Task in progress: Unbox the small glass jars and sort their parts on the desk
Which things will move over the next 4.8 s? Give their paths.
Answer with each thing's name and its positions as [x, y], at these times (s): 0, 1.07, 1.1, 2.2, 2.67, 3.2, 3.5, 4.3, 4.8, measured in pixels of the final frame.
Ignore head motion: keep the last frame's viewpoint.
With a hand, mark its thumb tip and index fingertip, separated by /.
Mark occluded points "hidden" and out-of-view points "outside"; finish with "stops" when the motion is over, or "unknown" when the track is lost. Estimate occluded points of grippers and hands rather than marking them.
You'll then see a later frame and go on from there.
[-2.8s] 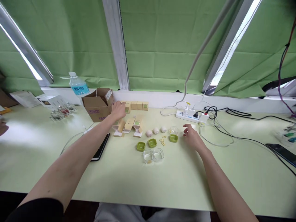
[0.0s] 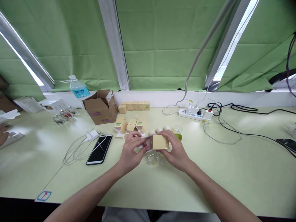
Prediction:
small kraft paper box: [160, 142] [146, 132] [146, 132] [164, 123] [157, 126] [156, 122] [152, 124] [156, 128] [154, 127]
green jar lid: hidden hidden hidden [131, 132] [137, 150] hidden hidden hidden hidden
clear glass jar: hidden hidden hidden [136, 133] [138, 155] hidden hidden hidden hidden
left hand: [149, 145]/[151, 141] [142, 139]/[146, 133] [141, 139]/[145, 133] [136, 139]/[134, 129] [135, 158]/[143, 148] [149, 136]/[146, 126] [148, 134]/[147, 122] [148, 134]/[145, 125] [147, 142]/[144, 129]
right hand: [158, 148]/[157, 136] [147, 134]/[140, 116] [146, 133]/[139, 116] [165, 127]/[168, 119] [164, 125]/[162, 118] [160, 128]/[160, 118] [155, 133]/[155, 123] [156, 132]/[155, 126] [154, 132]/[154, 127]

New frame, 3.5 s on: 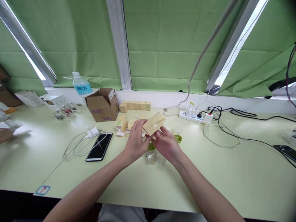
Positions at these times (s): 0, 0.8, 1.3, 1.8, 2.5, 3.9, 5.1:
small kraft paper box: [154, 124] [157, 128] [156, 127] [157, 127] [158, 127] [126, 120] [127, 120]
green jar lid: hidden hidden hidden hidden hidden [137, 150] [144, 140]
clear glass jar: hidden hidden hidden hidden hidden [137, 155] [147, 143]
left hand: [149, 134]/[149, 121] [149, 134]/[147, 125] [148, 141]/[145, 129] [148, 134]/[147, 129] [153, 139]/[151, 145] [123, 119]/[119, 117] [146, 147]/[147, 136]
right hand: [157, 132]/[157, 123] [158, 132]/[156, 127] [155, 132]/[155, 127] [158, 129]/[157, 127] [154, 132]/[163, 129] [156, 134]/[157, 130] [150, 147]/[149, 135]

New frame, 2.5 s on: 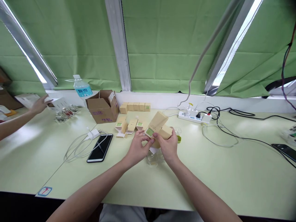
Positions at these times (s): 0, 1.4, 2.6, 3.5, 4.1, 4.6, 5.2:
small kraft paper box: [158, 127] [126, 121] stops
green jar lid: hidden [138, 150] [144, 141] [143, 134] [131, 128] [137, 131] [145, 141]
clear glass jar: hidden [137, 155] [147, 144] [153, 139] [139, 147] [140, 150] [140, 150]
white egg-shaped ball: hidden hidden hidden [147, 136] [135, 127] [141, 132] [148, 143]
left hand: [153, 139]/[151, 145] [124, 120]/[120, 118] [146, 147]/[148, 136] [141, 130]/[138, 134] [131, 127]/[132, 126] [138, 130]/[138, 130] [145, 133]/[148, 135]
right hand: [154, 132]/[163, 129] [155, 134]/[156, 131] [150, 148]/[149, 135] [150, 144]/[150, 135] [140, 154]/[140, 143] [146, 140]/[147, 133] [152, 146]/[146, 137]

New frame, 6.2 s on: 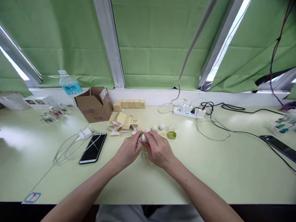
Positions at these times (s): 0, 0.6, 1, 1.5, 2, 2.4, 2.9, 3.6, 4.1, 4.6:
green jar lid: [142, 136] [142, 135] [142, 134] [135, 129] [135, 128] [137, 133] [139, 134] [130, 131] [133, 136] [136, 142]
white egg-shaped ball: [144, 138] [147, 133] [159, 124] [149, 132] hidden hidden hidden [144, 137] stops
small gold clip: hidden hidden hidden hidden hidden hidden [142, 134] [165, 140] [167, 142] [167, 142]
left hand: [141, 138]/[144, 134] [147, 140]/[147, 128] [145, 139]/[144, 129] [139, 134]/[136, 124] [138, 135]/[136, 124] [142, 139]/[142, 128] [140, 138]/[142, 128] [132, 135]/[132, 127] [134, 140]/[134, 132] [135, 147]/[138, 139]
right hand: [145, 141]/[143, 134] [147, 137]/[146, 131] [159, 125]/[160, 121] [150, 134]/[150, 129] [144, 138]/[145, 134] [142, 131]/[140, 133] [146, 131]/[144, 131] [170, 139]/[169, 143] [173, 137]/[172, 139] [175, 136]/[173, 138]

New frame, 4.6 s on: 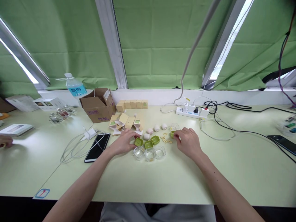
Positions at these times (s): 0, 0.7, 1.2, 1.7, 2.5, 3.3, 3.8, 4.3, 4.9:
small kraft paper box: [120, 107] [120, 107] [121, 106] [121, 106] [159, 126] [154, 135] [157, 138] [153, 138] [159, 135]
left hand: [138, 146]/[140, 139] [133, 136]/[132, 135] [126, 110]/[125, 105] [130, 105]/[128, 102] [151, 141]/[156, 128] [152, 134]/[150, 126] [150, 137]/[150, 129] [142, 140]/[147, 132] [149, 137]/[153, 138]
right hand: [177, 136]/[175, 137] [181, 136]/[179, 138] [179, 135]/[178, 137] [178, 133]/[177, 136] [155, 137]/[162, 117] [151, 147]/[154, 128] [157, 143]/[154, 130] [158, 143]/[151, 131] [158, 141]/[157, 128]

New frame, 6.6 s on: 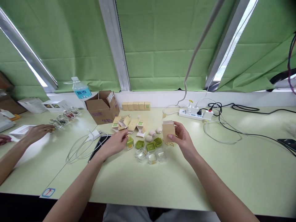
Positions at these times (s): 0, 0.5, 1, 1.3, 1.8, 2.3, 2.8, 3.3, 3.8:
small kraft paper box: [169, 131] [171, 127] [169, 127] [168, 127] [165, 131] [164, 133] [169, 128] [167, 129] [172, 126]
glass jar with green lid: [129, 143] [134, 148] stops
left hand: [128, 137]/[125, 140] [136, 141]/[138, 135] [162, 135]/[161, 130] [160, 136]/[159, 130] [161, 142]/[153, 131] [158, 141]/[157, 131] [155, 142]/[163, 135] [163, 142]/[162, 147] [141, 123]/[141, 124]
right hand: [168, 134]/[171, 123] [175, 127]/[169, 126] [173, 134]/[168, 126] [171, 136]/[166, 127] [166, 138]/[163, 130] [174, 129]/[165, 127] [172, 129]/[167, 129] [165, 134]/[167, 129] [172, 123]/[174, 120]

